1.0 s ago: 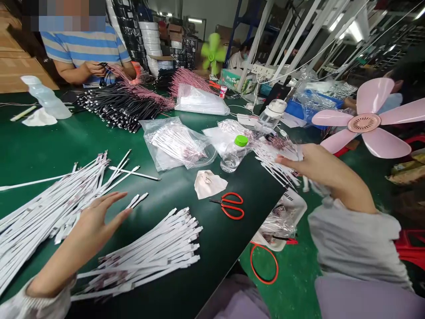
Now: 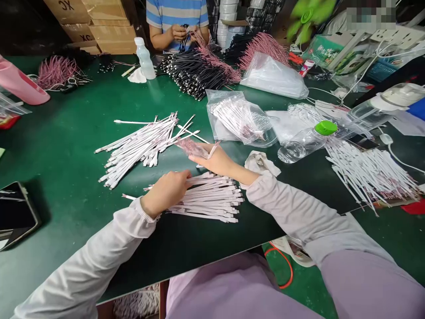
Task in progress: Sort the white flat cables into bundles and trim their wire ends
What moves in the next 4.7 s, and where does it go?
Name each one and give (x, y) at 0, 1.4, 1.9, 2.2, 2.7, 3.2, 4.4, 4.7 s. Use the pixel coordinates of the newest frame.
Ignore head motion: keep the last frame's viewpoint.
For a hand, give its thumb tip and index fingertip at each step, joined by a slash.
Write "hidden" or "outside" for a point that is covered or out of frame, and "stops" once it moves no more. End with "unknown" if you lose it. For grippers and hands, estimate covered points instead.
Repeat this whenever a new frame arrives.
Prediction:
bundle of white flat cables: (198, 150) (251, 132) (207, 183) (182, 173) (197, 185) (194, 184) stops
left hand: (189, 181)/(189, 182) (193, 184)/(199, 185) (203, 172)/(209, 180) (197, 165)/(197, 163) (216, 188)/(211, 188) (209, 183)/(206, 186) (211, 186)/(209, 182) (208, 184)/(207, 185)
right hand: (190, 157)/(190, 154) (240, 122)/(243, 120) (199, 212)/(191, 215) (218, 185)/(213, 170) (211, 167)/(209, 171) (217, 155)/(218, 164) (209, 168)/(215, 175) (209, 166)/(215, 175)

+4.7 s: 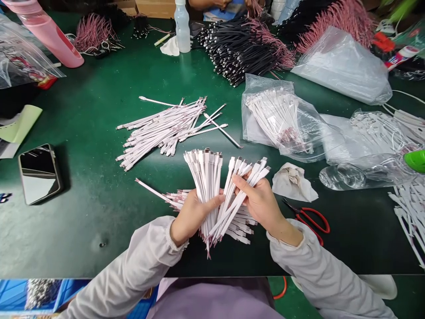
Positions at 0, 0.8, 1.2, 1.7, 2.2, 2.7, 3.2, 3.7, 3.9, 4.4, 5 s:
second bundle of white flat cables: (238, 195) (239, 202) (240, 197) (254, 195) (250, 192) (249, 192) (245, 192) (242, 197) (242, 197) (240, 196) (245, 198)
left hand: (228, 195)/(225, 193) (229, 197)/(226, 192) (230, 198)/(226, 189) (234, 203)/(227, 210) (234, 201)/(226, 204) (234, 203)/(229, 200) (233, 203)/(228, 193) (232, 202)/(229, 192) (228, 195)/(226, 188) stops
right hand: (234, 176)/(237, 185) (235, 175)/(228, 178) (231, 180)/(233, 185) (249, 165)/(251, 189) (237, 177)/(240, 185) (231, 182)/(234, 183) (231, 182)/(238, 191) (229, 184)/(232, 186) (229, 184)/(231, 183) (236, 175)/(233, 183) (233, 179)/(237, 184)

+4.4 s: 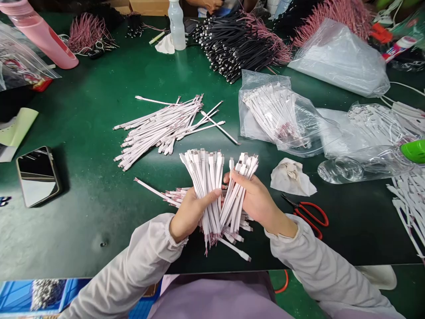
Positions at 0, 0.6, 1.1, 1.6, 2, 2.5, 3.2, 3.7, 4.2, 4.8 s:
bundle of white flat cables: (207, 191) (207, 191) (209, 191) (210, 192) (205, 189) (205, 190) (204, 188) (197, 188) stops
second bundle of white flat cables: (237, 192) (242, 193) (241, 194) (239, 196) (236, 195) (236, 195) (236, 197) (236, 204) stops
left hand: (224, 189)/(222, 189) (223, 190)/(222, 187) (230, 196)/(225, 195) (229, 196)/(225, 196) (229, 198)/(225, 193) (227, 194)/(225, 193) (224, 189)/(221, 195) (216, 180)/(217, 183) stops
right hand: (233, 171)/(230, 179) (230, 175)/(234, 180) (229, 174)/(231, 181) (228, 174)/(228, 179) (225, 179)/(230, 183) (225, 180)/(230, 182) (225, 176)/(226, 186) (218, 196)/(221, 198) (219, 191)/(226, 201) (220, 195)/(223, 196)

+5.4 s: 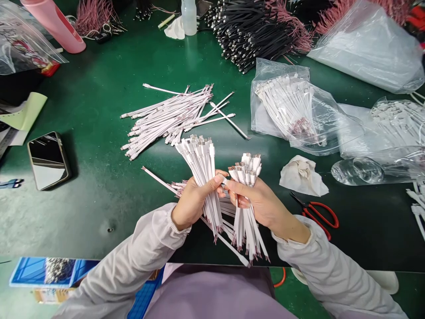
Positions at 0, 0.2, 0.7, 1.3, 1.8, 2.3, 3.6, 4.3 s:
second bundle of white flat cables: (245, 198) (245, 198) (244, 198) (245, 198) (245, 198) (259, 223) (229, 255) (278, 209)
left hand: (225, 176)/(226, 175) (225, 177)/(226, 176) (221, 173)/(225, 174) (222, 173)/(225, 172) (222, 172)/(225, 173) (223, 174)/(220, 178) (228, 180)/(226, 184) (225, 176)/(230, 176)
right hand: (226, 182)/(233, 195) (226, 183)/(234, 193) (227, 187)/(227, 190) (227, 184)/(223, 183) (227, 186)/(230, 189) (232, 233)/(234, 235) (225, 241)/(212, 245) (242, 211)/(237, 209)

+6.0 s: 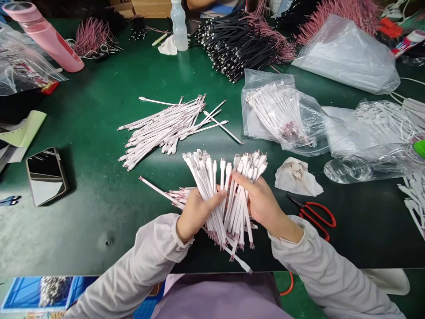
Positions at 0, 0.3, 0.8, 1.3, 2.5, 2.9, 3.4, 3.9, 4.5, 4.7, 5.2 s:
left hand: (229, 191)/(225, 193) (234, 197)/(231, 201) (232, 194)/(229, 195) (229, 190)/(227, 189) (228, 191)/(227, 190) (228, 191)/(227, 193) (229, 186)/(233, 185) (232, 190)/(234, 191) (228, 191)/(228, 195) (228, 190)/(227, 192) (229, 189)/(227, 189)
right hand: (234, 172)/(234, 178) (232, 174)/(238, 178) (231, 177)/(234, 182) (224, 186)/(230, 188) (224, 187)/(236, 194) (224, 184)/(238, 192) unknown

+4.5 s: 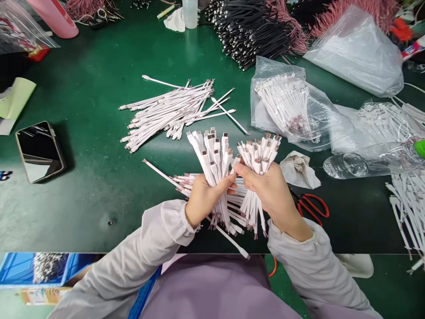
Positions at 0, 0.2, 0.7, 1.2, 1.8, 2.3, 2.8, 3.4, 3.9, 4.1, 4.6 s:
second bundle of white flat cables: (255, 180) (254, 180) (250, 179) (249, 181) (247, 180) (248, 180) (247, 180) (249, 177) (249, 178) (248, 178) (246, 180)
left hand: (237, 176)/(235, 181) (236, 176)/(234, 179) (239, 174)/(234, 176) (238, 173)/(235, 173) (239, 176)/(234, 170) (234, 174)/(231, 177) (242, 180)/(234, 181) (234, 173)/(232, 175) (241, 181)/(235, 184) (239, 179)/(235, 185) (241, 177)/(232, 182)
right hand: (234, 165)/(239, 169) (232, 166)/(238, 171) (230, 166)/(236, 171) (233, 166)/(241, 175) (233, 167)/(230, 168) (236, 161)/(236, 165) (236, 164)/(234, 168) (238, 160)/(237, 162) (236, 158)/(231, 168) (236, 162)/(230, 166) (231, 170)/(231, 177)

